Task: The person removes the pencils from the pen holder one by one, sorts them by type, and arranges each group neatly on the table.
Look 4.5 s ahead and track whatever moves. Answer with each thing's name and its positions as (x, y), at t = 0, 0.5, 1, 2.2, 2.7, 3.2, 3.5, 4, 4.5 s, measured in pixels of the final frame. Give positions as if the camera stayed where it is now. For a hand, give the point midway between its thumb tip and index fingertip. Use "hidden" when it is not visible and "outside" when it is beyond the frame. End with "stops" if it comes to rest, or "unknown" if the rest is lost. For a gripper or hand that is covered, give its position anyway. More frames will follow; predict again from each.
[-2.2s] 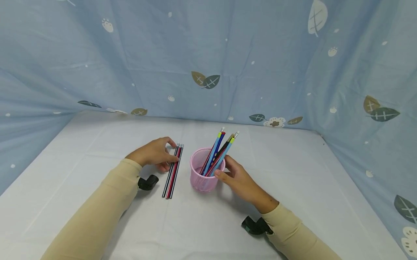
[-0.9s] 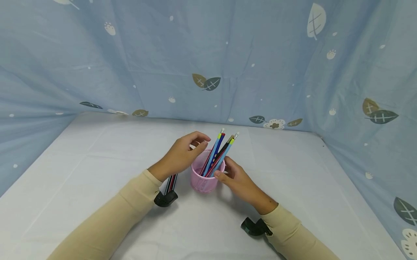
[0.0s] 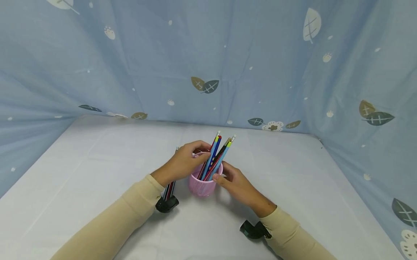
red striped pencil with white eraser: (208, 156) (207, 156) (206, 155) (205, 153) (204, 151) (202, 149) (201, 147) (198, 141) (191, 133)
left hand: (211, 152) (209, 154) (209, 154) (207, 151) (207, 148) (205, 145) (203, 142) (200, 134) (192, 125)

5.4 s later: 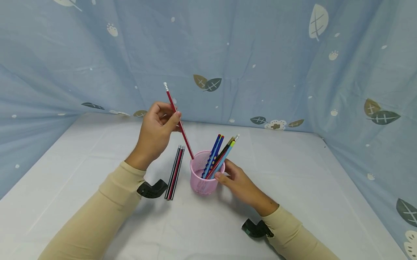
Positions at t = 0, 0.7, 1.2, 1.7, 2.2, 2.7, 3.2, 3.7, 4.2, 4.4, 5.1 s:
red striped pencil with white eraser: (180, 122) (177, 130) (176, 141) (170, 154) (167, 161) (164, 165) (166, 168) (167, 168) (168, 170) stops
left hand: (176, 112) (176, 118) (176, 128) (173, 141) (169, 148) (167, 153) (168, 155) stops

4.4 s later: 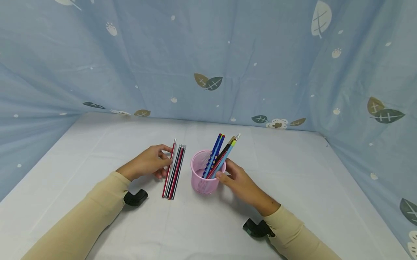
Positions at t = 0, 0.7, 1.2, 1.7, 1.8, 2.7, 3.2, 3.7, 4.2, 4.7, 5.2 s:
left hand: (170, 157) (171, 156) (172, 158) (173, 158) (173, 157) (178, 133) (198, 138) (210, 142) (222, 144) (225, 133) (236, 134)

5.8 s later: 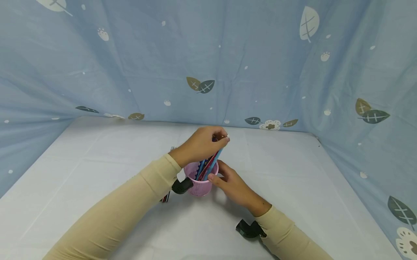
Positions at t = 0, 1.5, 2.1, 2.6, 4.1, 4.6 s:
red striped pencil with white eraser: (212, 159) (196, 138) (167, 135) (155, 154) (158, 167) (157, 171)
left hand: (228, 141) (198, 104) (160, 100) (155, 121) (158, 144) (161, 149)

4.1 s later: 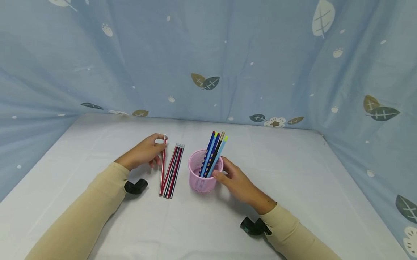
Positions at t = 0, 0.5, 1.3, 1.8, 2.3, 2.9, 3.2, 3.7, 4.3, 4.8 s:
left hand: (163, 142) (166, 147) (171, 150) (171, 147) (189, 142) (202, 159) (202, 163) (206, 165) stops

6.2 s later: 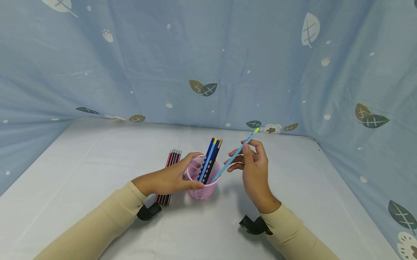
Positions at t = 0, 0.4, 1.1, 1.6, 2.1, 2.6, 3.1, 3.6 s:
light blue pencil with yellow-green end: (235, 155) (246, 151) (229, 165) (224, 176) (224, 179) (225, 184) stops
right hand: (242, 143) (253, 139) (229, 152) (222, 164) (222, 169) (222, 172) stops

